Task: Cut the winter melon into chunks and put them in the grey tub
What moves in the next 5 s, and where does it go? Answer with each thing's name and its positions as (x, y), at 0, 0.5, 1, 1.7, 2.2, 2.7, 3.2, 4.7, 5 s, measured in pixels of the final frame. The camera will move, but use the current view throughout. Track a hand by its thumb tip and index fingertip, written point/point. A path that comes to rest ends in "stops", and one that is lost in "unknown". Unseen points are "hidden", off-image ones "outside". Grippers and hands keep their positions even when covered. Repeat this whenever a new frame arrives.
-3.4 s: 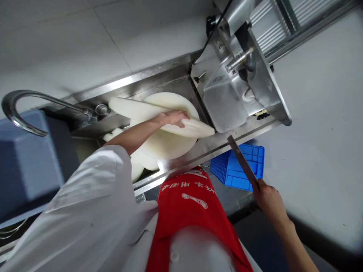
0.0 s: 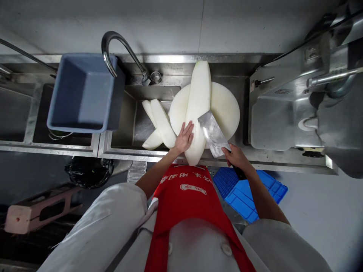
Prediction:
steel cleaver with black handle: (217, 138) (219, 145) (221, 152) (221, 169) (219, 152) (215, 151) (247, 164) (220, 136) (224, 139)

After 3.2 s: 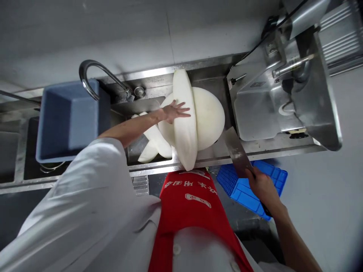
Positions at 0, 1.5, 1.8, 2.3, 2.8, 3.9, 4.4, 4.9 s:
steel cleaver with black handle: (239, 157) (208, 137) (212, 138) (224, 144) (239, 151) (260, 175) (254, 132) (253, 132)
right hand: (248, 172)/(247, 174) (223, 152)/(218, 142) (228, 152)/(225, 148) (242, 158)/(241, 157) (260, 164)/(259, 163) (257, 190)/(253, 192) (241, 144)/(237, 145) unknown

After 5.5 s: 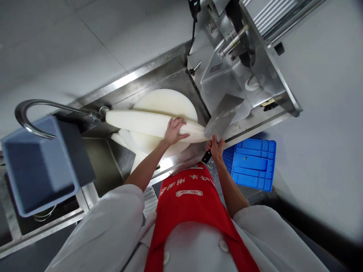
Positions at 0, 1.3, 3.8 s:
long peeled winter melon slab: (156, 125) (161, 125) (165, 127)
steel cleaver with black handle: (222, 121) (248, 141) hidden
left hand: (189, 135)/(186, 125) (198, 145)/(203, 138) (155, 123)/(150, 122)
right hand: (213, 134)/(215, 140) (237, 153)/(237, 159) unknown

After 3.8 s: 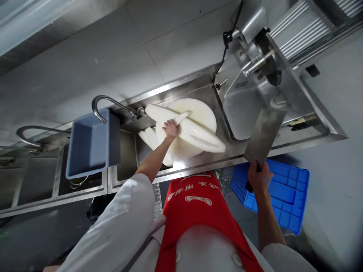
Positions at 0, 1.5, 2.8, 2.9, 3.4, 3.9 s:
steel cleaver with black handle: hidden (207, 135) (194, 143) (193, 143) (230, 149) (242, 147)
strip of white melon pith: (180, 119) (167, 117) (185, 112) (185, 113) (187, 115) (188, 117)
left hand: (178, 124)/(174, 123) (164, 122)/(160, 123) (175, 117)/(172, 111) (175, 117)/(172, 112) (192, 133)/(186, 118) (196, 137)/(191, 121)

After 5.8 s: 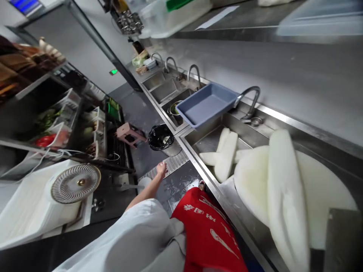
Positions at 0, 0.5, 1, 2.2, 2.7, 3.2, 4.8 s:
black bin bag: (161, 138) (161, 138) (161, 138) (161, 138) (156, 136) (157, 136) (154, 140)
left hand: (167, 159)/(166, 160) (143, 127)/(143, 127) (176, 174)/(176, 175) (145, 169)/(144, 169) (156, 148)/(158, 150) unknown

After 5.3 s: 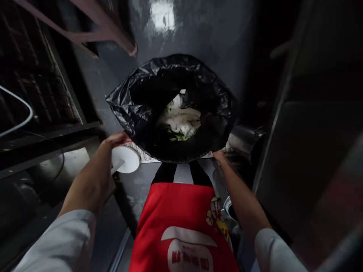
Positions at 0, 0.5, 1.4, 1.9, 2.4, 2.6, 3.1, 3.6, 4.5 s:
black bin bag: (175, 108) (182, 143) stops
right hand: (211, 152)/(210, 148) (226, 265)/(221, 250) outside outside outside outside outside outside outside

